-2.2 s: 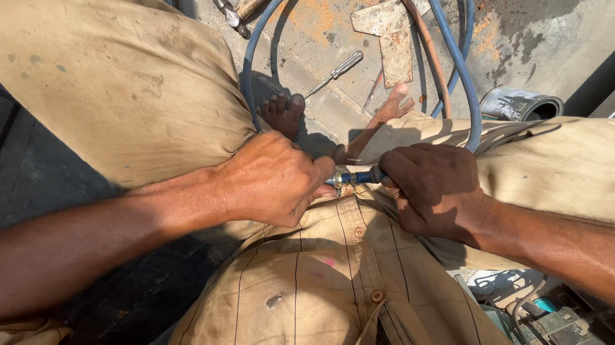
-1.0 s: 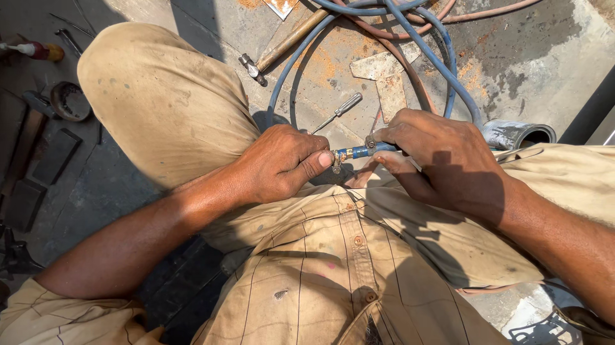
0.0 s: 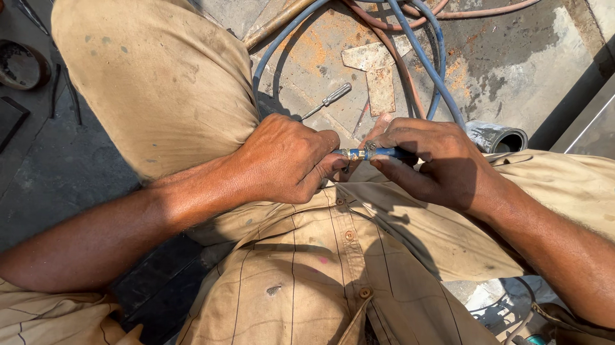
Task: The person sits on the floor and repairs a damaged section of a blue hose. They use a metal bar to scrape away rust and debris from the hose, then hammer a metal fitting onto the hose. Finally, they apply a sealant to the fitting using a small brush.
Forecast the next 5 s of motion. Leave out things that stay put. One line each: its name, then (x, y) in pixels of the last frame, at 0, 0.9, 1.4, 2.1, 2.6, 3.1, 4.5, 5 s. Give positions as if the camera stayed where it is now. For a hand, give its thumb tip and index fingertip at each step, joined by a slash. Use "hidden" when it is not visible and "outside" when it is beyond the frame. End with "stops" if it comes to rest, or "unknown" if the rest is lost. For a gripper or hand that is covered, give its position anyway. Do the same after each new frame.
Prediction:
blue hose with metal clamps: (359, 154) (409, 112) (398, 47) (402, 89) (431, 82) (433, 78) (406, 119) (411, 111)
metal screwdriver: (326, 102) hidden hidden (493, 144) (473, 136) (464, 133) (484, 173) (459, 148)
left hand: (336, 163)/(317, 159) (416, 63)/(442, 119) (403, 3)/(404, 49) (420, 27)/(420, 75) (440, 45)/(422, 93) (439, 51)/(422, 95) (421, 72)/(423, 110) (427, 57)/(420, 102)
right hand: (375, 166)/(378, 155) (471, 95)/(482, 81) (330, 129)/(338, 123) (483, 174)/(494, 141) (473, 166)/(483, 135) (482, 159)/(473, 140) (489, 196)/(492, 179) (464, 175)/(468, 153)

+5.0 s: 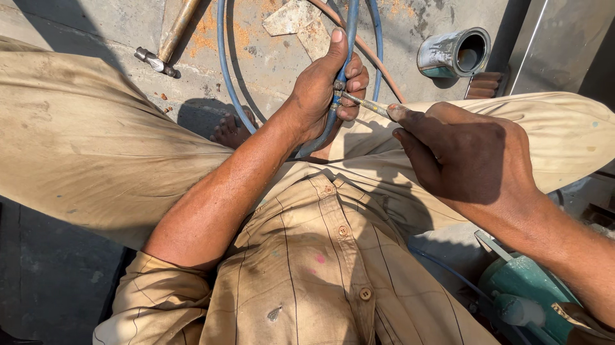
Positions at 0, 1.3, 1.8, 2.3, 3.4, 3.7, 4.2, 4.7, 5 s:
blue hose with metal clamps: (339, 88) (338, 95) (349, 73) (339, 80) (337, 61) (332, 63) (333, 67) (328, 85) (330, 87)
metal screwdriver: (389, 115) (388, 120) (373, 119) (383, 124) (381, 128) (365, 118) (372, 122) (388, 117) (383, 118)
left hand: (333, 30)/(345, 76) (336, 33)/(342, 88) (334, 46)/(337, 93) (327, 42)/(336, 87) (324, 50)/(330, 96) (321, 51)/(331, 95) (320, 54)/(330, 98) (318, 39)/(327, 83) (321, 43)/(332, 83)
right hand: (400, 140)/(398, 118) (397, 137)/(403, 128) (392, 148)/(383, 128) (383, 139)/(385, 122) (380, 122)/(379, 125) (382, 132)/(381, 128) (380, 138)/(387, 137) (391, 131)/(395, 120) (388, 134)/(393, 123)

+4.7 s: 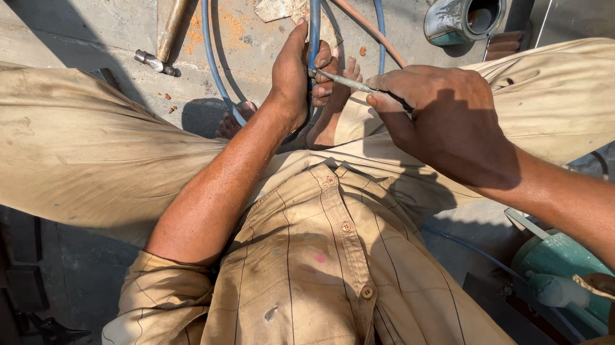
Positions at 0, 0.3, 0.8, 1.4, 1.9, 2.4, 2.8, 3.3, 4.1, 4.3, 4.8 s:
blue hose with metal clamps: (313, 67) (314, 69) (317, 69) (323, 45) (305, 64) (307, 66) (307, 49) (315, 48) (306, 71) stops
metal screwdriver: (367, 89) (361, 91) (358, 91) (356, 101) (350, 85) (347, 82) (335, 95) (349, 101) (344, 92) (346, 91) (324, 122)
left hand: (296, 20)/(312, 65) (300, 24)/(316, 64) (304, 25)/(320, 65) (306, 31)/(326, 72) (293, 19)/(310, 58) (296, 22)/(311, 61) (293, 32)/(313, 73) (298, 30)/(312, 73) (297, 30)/(309, 69) (297, 30)/(309, 69) (293, 67)/(309, 105)
right hand: (371, 104)/(375, 92) (368, 108)/(372, 95) (364, 107)/(370, 96) (358, 107)/(361, 116) (363, 108)/(368, 86) (362, 106)/(362, 85) (358, 118)/(352, 97) (351, 109)/(349, 101) (353, 110)/(361, 94) (354, 110)/(361, 93) (339, 139)/(338, 125)

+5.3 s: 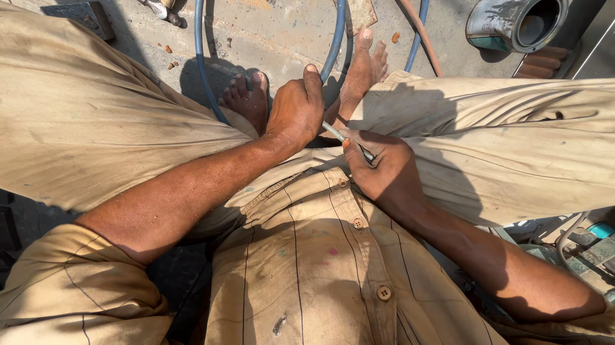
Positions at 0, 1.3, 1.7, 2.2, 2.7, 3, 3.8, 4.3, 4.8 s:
blue hose with metal clamps: (326, 75) (329, 90) (339, 55) (339, 62) (343, 55) (338, 91) (343, 80) (359, 62) (356, 73)
metal screwdriver: (346, 141) (369, 118) (350, 116) (353, 138) (365, 140) (403, 134) (387, 122) (369, 131) (357, 146)
left hand: (314, 65)/(316, 110) (328, 34)/(334, 87) (329, 46)/(333, 100) (331, 56)/(327, 107) (333, 38)/(337, 94) (344, 19)/(356, 88) (346, 31)/(349, 84) (350, 48)/(344, 101) (346, 73)/(341, 114)
right hand: (345, 145)/(342, 141) (381, 144)/(378, 118) (373, 148)/(362, 119) (356, 147)/(356, 139) (371, 150)/(370, 146) (402, 146)/(417, 136) (389, 137)/(399, 125) (384, 159)/(384, 138) (360, 154)/(359, 142)

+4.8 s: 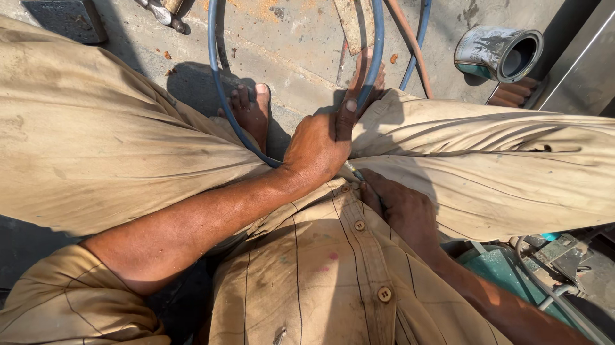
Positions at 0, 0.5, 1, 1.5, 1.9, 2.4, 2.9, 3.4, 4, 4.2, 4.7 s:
blue hose with metal clamps: (362, 101) (361, 103) (339, 112) (360, 119) (357, 122) (362, 116) (380, 89) (372, 111) (391, 66) (326, 130) (306, 145)
metal screwdriver: (357, 175) (355, 178) (370, 167) (434, 180) (413, 170) (402, 163) (381, 176) (361, 191) (376, 177) (416, 183) (385, 206)
left hand: (354, 102)/(342, 138) (353, 109)/(343, 139) (350, 55)/(352, 111) (369, 32)/(394, 101) (384, 46)/(369, 109) (382, 58)/(365, 111) (379, 93)/(354, 47) (370, 123)/(356, 62) (377, 73)/(356, 112) (322, 26)/(332, 111) (288, 32)/(298, 128)
right hand: (362, 185)/(360, 171) (365, 184)/(353, 186) (381, 181)/(374, 193) (433, 196)/(441, 187) (422, 193)/(424, 167) (413, 188)/(411, 160) (393, 200)/(393, 178) (366, 201)/(365, 198) (393, 190)/(370, 200) (419, 198)/(404, 189) (381, 226)/(391, 194)

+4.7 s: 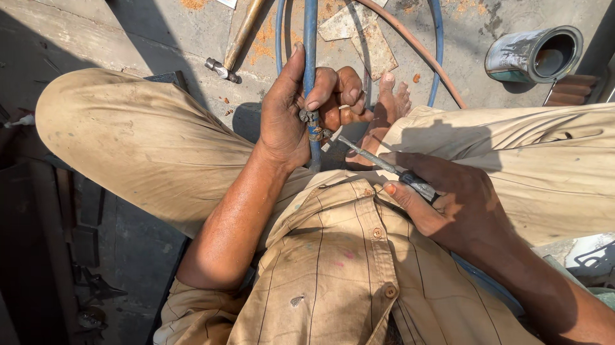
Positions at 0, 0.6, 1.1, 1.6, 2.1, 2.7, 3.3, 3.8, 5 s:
blue hose with metal clamps: (313, 125) (312, 131) (314, 128) (287, 122) (293, 126) (299, 126) (300, 126) (307, 128) (314, 119)
metal screwdriver: (396, 172) (394, 158) (360, 132) (376, 147) (350, 159) (348, 156) (356, 164) (353, 159) (358, 117)
left hand: (287, 48)/(304, 112) (288, 58)/(308, 118) (282, 62)/(335, 106) (245, 52)/(274, 114) (260, 57)/(287, 108) (268, 56)/(295, 106) (260, 56)/(293, 103) (276, 58)/(305, 105) (280, 79)/(330, 109)
right hand: (392, 189)/(402, 162) (400, 168)/(398, 162) (327, 147)/(338, 141) (382, 163)/(374, 140) (376, 190)/(364, 165) (380, 195)/(355, 164) (371, 190)/(366, 174) (370, 185)/(359, 168) (336, 140)/(338, 131)

